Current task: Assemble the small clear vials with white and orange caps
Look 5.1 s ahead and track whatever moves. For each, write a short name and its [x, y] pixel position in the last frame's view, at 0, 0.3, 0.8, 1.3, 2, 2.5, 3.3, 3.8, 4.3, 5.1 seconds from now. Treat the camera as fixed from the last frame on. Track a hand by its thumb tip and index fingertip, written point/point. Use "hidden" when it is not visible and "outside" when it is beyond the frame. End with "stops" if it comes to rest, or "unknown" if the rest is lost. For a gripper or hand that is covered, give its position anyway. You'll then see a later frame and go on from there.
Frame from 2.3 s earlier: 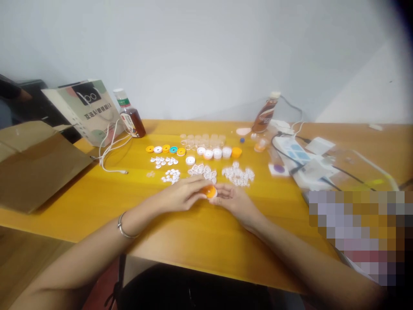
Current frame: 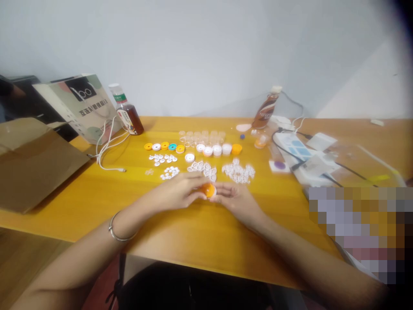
orange cap: [209, 190] [209, 192] [211, 191] [200, 180] [188, 209] stops
clear round vial with white insert: [214, 194] [215, 194] [215, 193] [212, 185] stops
left hand: [202, 193]/[211, 189] [203, 195]/[215, 188] [202, 195]/[213, 186] [193, 189]/[202, 177] [208, 191]/[211, 188] [211, 192]/[215, 190] [209, 187]/[211, 189] [211, 186]/[210, 188] [213, 189]/[209, 184] [214, 187]/[210, 184]
right hand: [209, 199]/[205, 187] [211, 201]/[204, 186] [213, 198]/[207, 183] [211, 194]/[211, 180] [210, 194]/[214, 182] [215, 182]/[221, 183] [215, 182]/[217, 182] [216, 182]/[218, 181] [213, 186]/[215, 187] [215, 184]/[218, 185]

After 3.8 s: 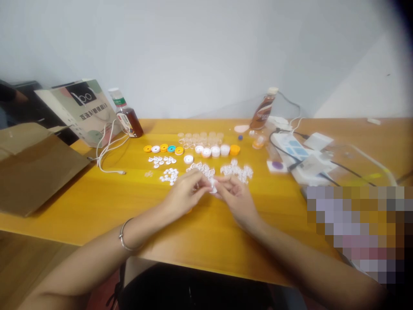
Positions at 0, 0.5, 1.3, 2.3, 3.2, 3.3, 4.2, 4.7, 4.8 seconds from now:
left hand: [209, 187]/[208, 188] [211, 190]/[207, 185] [212, 188]/[208, 185] [203, 183]/[204, 180] [207, 187]/[205, 188] [206, 187]/[204, 189] [204, 191]/[208, 190] stops
right hand: [214, 182]/[216, 182] [211, 187]/[213, 187] [213, 185]/[215, 185] [210, 190]/[211, 178] stops

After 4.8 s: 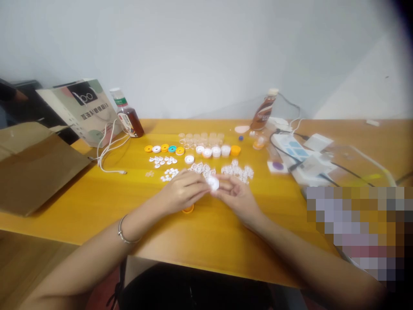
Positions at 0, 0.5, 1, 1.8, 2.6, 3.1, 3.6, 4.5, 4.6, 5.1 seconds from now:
orange cap: [188, 208] [188, 208] [190, 197] [205, 187] [207, 191] [207, 192] [190, 205] [192, 212] stops
clear round vial with white insert: [214, 183] [214, 181] [213, 181] [211, 188] [212, 193] [212, 194] [209, 187] [208, 191] stops
left hand: [205, 191]/[210, 189] [204, 192]/[211, 190] [190, 203]/[200, 197] [203, 194]/[209, 183] [201, 195]/[212, 188] [203, 197]/[212, 188] [194, 210]/[196, 201] [204, 190]/[207, 187] [205, 189]/[207, 187] [204, 191]/[209, 190]
right hand: [212, 192]/[213, 178] [214, 188]/[216, 175] [212, 188]/[213, 176] [207, 197]/[206, 184] [207, 199]/[203, 185] [208, 199]/[204, 186] [210, 194]/[207, 182] [209, 197]/[206, 182] [208, 196]/[208, 183] [207, 197]/[209, 191]

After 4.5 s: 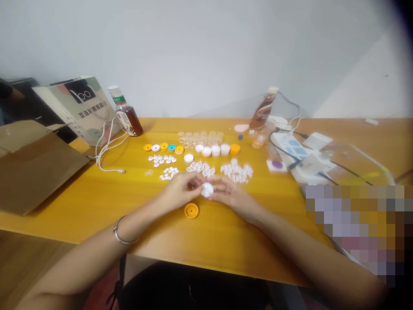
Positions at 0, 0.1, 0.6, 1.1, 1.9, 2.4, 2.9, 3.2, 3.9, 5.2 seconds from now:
orange cap: [191, 210] [191, 210] [191, 210] [191, 210] [191, 210] [191, 210] [191, 210] [191, 210] [191, 210] [202, 179]
clear round vial with white insert: [207, 189] [208, 189] [208, 192] [207, 193] [210, 180] [211, 187] [212, 186] [213, 185] [211, 186] [210, 184]
left hand: [203, 188]/[206, 185] [204, 188]/[206, 185] [204, 190]/[208, 188] [207, 188]/[204, 189] [209, 185]/[208, 184] [207, 185]/[209, 187] [209, 187]/[208, 187] [209, 186]/[211, 187] [208, 186]/[204, 180] [200, 185]/[205, 174]
right hand: [208, 196]/[206, 181] [208, 195]/[208, 182] [206, 195]/[208, 190] [206, 196]/[206, 189] [212, 185]/[212, 175] [213, 181]/[218, 182] [213, 181]/[218, 183] [214, 180]/[219, 182] [212, 183]/[217, 183] [209, 192]/[205, 175]

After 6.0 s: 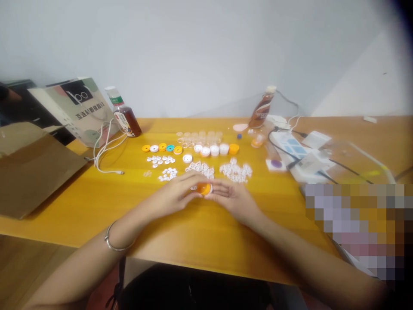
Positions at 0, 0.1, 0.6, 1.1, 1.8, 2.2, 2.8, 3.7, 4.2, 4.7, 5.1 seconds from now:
orange cap: [204, 189] [204, 189] [205, 192] [205, 192] [205, 186] [203, 193] [203, 209] [203, 205] stops
clear round vial with white insert: [210, 190] [210, 191] [211, 193] [210, 195] [204, 193] [205, 199] [204, 204] [203, 212] stops
small translucent white plastic part: hidden hidden hidden hidden hidden hidden hidden hidden [229, 173] [212, 185] [208, 186]
left hand: [200, 193]/[213, 185] [200, 193]/[213, 185] [200, 194]/[212, 187] [203, 199]/[210, 187] [202, 189]/[207, 185] [202, 200]/[210, 187] [204, 205]/[206, 209] [194, 181]/[198, 178] [197, 189]/[195, 189] [197, 184]/[195, 185] [201, 178]/[199, 178]
right hand: [206, 198]/[203, 183] [205, 198]/[202, 184] [206, 198]/[201, 183] [207, 198]/[202, 184] [209, 191]/[202, 187] [208, 193]/[208, 185] [204, 208]/[209, 197] [236, 177]/[243, 179] [226, 173]/[231, 179] [211, 181]/[217, 181] [207, 186]/[209, 184]

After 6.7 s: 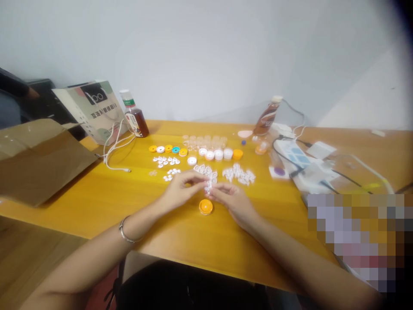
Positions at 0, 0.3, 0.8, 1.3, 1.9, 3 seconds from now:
small translucent white plastic ring: [207, 183] [207, 185] [204, 171] hidden hidden hidden
left hand: [207, 183]/[209, 181] [207, 184]/[208, 184] [200, 176]/[203, 172] [192, 182]/[193, 185] [194, 177]/[192, 177] [199, 177]/[198, 180]

